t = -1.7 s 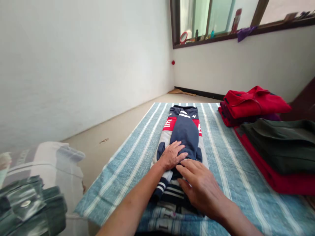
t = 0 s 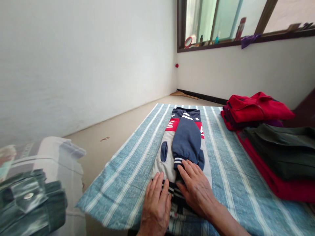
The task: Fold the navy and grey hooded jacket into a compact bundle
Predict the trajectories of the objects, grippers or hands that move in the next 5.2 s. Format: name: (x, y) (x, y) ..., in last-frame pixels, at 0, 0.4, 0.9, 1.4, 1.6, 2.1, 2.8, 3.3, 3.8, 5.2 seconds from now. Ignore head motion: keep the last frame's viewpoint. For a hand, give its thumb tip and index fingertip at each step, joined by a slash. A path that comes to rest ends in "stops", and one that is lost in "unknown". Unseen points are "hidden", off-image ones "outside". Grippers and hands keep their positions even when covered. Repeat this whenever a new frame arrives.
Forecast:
left hand: (166, 195)/(171, 180) (164, 195)/(169, 179) (164, 194)/(168, 180) (164, 194)/(168, 181) (162, 198)/(168, 184) (157, 201)/(169, 185) (153, 205)/(170, 184) (152, 203)/(169, 183) (150, 205)/(169, 182) (158, 192)/(168, 180)
right hand: (181, 181)/(177, 167) (179, 180)/(176, 167) (197, 196)/(193, 187) (191, 202)/(184, 192) (193, 209)/(184, 198) (188, 207)/(181, 196) (181, 209)/(181, 194) (183, 206)/(178, 193) (177, 200)/(173, 185) (176, 191)/(170, 179)

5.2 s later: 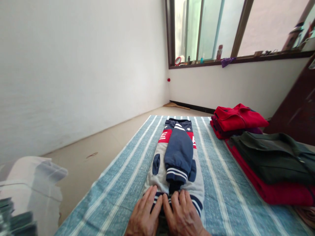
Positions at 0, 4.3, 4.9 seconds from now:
navy and grey jacket: (176, 164) (178, 138) (177, 136)
left hand: (151, 213)/(163, 197) (187, 155)/(188, 149) (183, 157)/(186, 145)
right hand: (171, 209)/(164, 195) (176, 132)/(174, 136) (180, 133)/(177, 135)

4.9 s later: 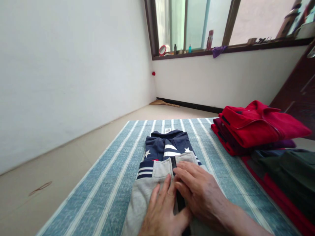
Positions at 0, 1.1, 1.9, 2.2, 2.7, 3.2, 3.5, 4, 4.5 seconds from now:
left hand: (191, 233)/(196, 201) (170, 194)/(170, 176) (150, 166)/(144, 162) (152, 166)/(147, 163) (150, 169)/(146, 166) (146, 170)/(140, 159) (189, 198)/(189, 176) (192, 201)/(187, 176) (193, 203)/(188, 178)
right hand: (181, 181)/(174, 182) (181, 186)/(175, 177) (199, 161)/(194, 166) (197, 162)/(192, 161) (198, 166)/(192, 165) (198, 164)/(192, 165) (196, 162)/(192, 161) (194, 174)/(193, 159) (190, 179)/(184, 165)

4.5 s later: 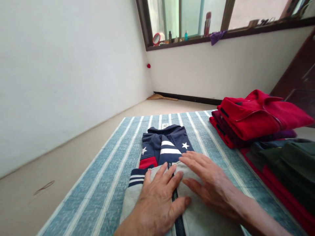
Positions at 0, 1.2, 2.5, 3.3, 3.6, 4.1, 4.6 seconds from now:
navy and grey jacket: (172, 176) (169, 176) (169, 172) (170, 175) (172, 184) (176, 198) (176, 199)
left hand: (189, 200)/(185, 174) (164, 197)/(164, 175) (162, 198)/(162, 175) (164, 196)/(163, 174) (161, 189)/(162, 173) (139, 201)/(131, 186) (144, 206)/(145, 197)
right hand: (186, 177)/(180, 163) (180, 184)/(176, 176) (180, 184)/(177, 179) (179, 183)/(177, 180) (179, 183)/(178, 180) (175, 180)/(173, 163) (160, 172)/(169, 174)

